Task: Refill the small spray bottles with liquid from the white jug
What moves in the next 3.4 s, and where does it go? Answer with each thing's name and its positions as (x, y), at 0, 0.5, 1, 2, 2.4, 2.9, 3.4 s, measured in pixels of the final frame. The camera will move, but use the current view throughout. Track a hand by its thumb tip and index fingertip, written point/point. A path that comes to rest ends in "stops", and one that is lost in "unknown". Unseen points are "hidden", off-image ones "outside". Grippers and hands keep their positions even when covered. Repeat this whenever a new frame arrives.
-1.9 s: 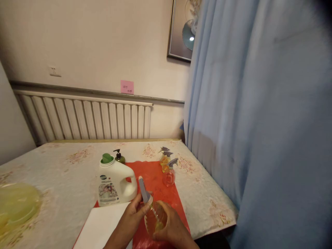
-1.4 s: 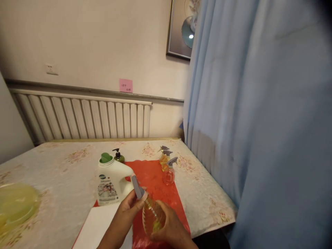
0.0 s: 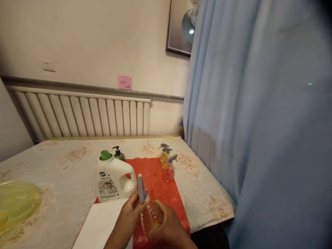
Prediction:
grey spray head with pink trigger: (142, 190) (142, 188) (145, 188) (147, 189) (149, 191) (146, 193) (145, 193)
right hand: (149, 235)/(151, 204) (148, 238)/(151, 204) (147, 237)/(149, 208) (147, 229)/(145, 203) (149, 227)/(148, 209) (149, 232)/(151, 210) (149, 235)/(149, 209)

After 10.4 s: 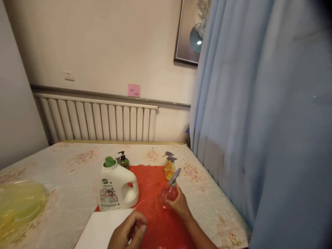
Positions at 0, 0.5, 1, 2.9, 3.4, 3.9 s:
pink clear bottle: (170, 196) (154, 235) (154, 237) hidden (154, 237) (153, 234)
grey spray head with green trigger: (175, 178) (153, 215) (154, 215) (152, 215) (152, 212) (149, 202)
right hand: (167, 200)/(171, 185) outside/(155, 214) outside/(157, 216) unknown

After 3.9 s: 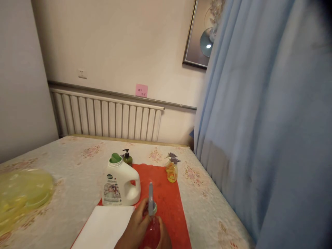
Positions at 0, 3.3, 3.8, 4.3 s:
pink clear bottle: (152, 234) (129, 158) stops
right hand: outside/(156, 217) (136, 162)/(128, 149) (135, 160)/(127, 149) (135, 159)/(126, 149)

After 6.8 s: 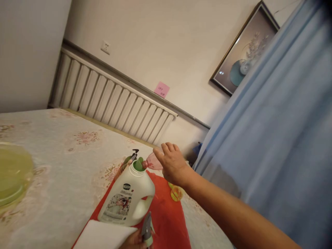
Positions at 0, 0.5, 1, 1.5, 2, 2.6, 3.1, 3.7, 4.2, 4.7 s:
pink clear bottle: (154, 162) (179, 208) outside outside outside outside outside outside stops
grey spray head with green trigger: hidden (151, 227) (173, 211) (185, 231) (184, 243) (183, 247) (181, 238) (184, 240) (181, 236) (188, 241)
right hand: (165, 168)/(155, 150) (181, 225)/(181, 193) outside/(185, 233) outside/(186, 240) outside/(185, 248) outside outside outside outside outside

